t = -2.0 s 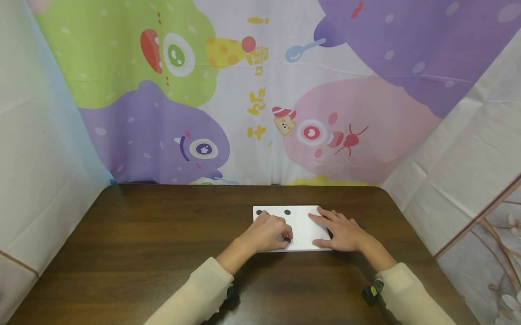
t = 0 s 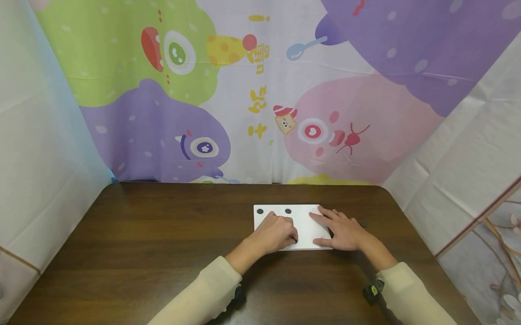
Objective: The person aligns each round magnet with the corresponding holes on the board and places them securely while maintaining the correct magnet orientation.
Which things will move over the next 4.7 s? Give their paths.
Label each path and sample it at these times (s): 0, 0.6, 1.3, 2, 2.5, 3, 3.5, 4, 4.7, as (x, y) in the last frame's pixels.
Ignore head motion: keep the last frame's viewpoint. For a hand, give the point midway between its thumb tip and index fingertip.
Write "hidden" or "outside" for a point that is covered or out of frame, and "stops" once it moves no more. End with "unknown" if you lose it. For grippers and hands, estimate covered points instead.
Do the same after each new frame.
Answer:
left hand: (291, 237) (290, 238) (290, 237) (282, 232) (272, 231) (262, 229) (261, 224) stops
right hand: (305, 223) (305, 224) (306, 224) (305, 220) (308, 221) (315, 220) (321, 216) (323, 219) (326, 224)

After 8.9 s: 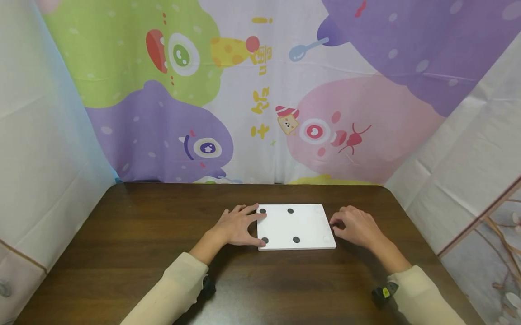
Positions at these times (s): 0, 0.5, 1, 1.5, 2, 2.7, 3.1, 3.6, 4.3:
round black magnet: (335, 225) (331, 226) (328, 229) (327, 231) (327, 235) stops
right hand: (327, 224) (325, 226) (323, 228) (321, 230) (320, 235) stops

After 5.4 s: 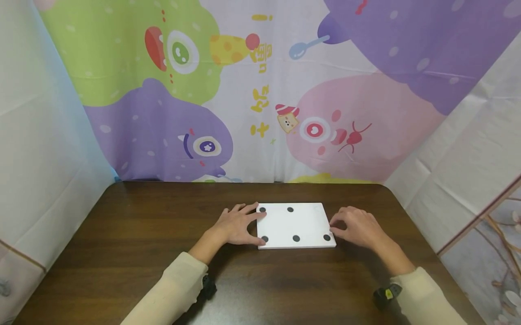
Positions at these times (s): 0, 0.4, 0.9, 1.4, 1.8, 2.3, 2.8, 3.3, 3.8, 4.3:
right hand: (325, 225) (330, 221) (337, 214) (343, 209) (347, 206) (352, 212) (355, 217) (356, 220) stops

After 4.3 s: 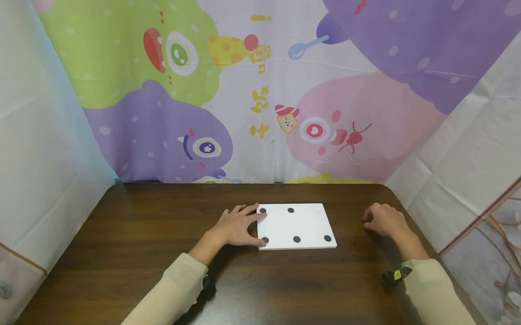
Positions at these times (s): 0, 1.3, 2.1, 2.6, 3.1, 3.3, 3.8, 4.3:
round black magnet: (366, 222) (357, 218) (344, 215) (335, 211) (328, 210) (326, 210) (321, 207) (318, 209)
right hand: (358, 221) (349, 218) (336, 213) (329, 210) (322, 209) (320, 208) (315, 207) (313, 208)

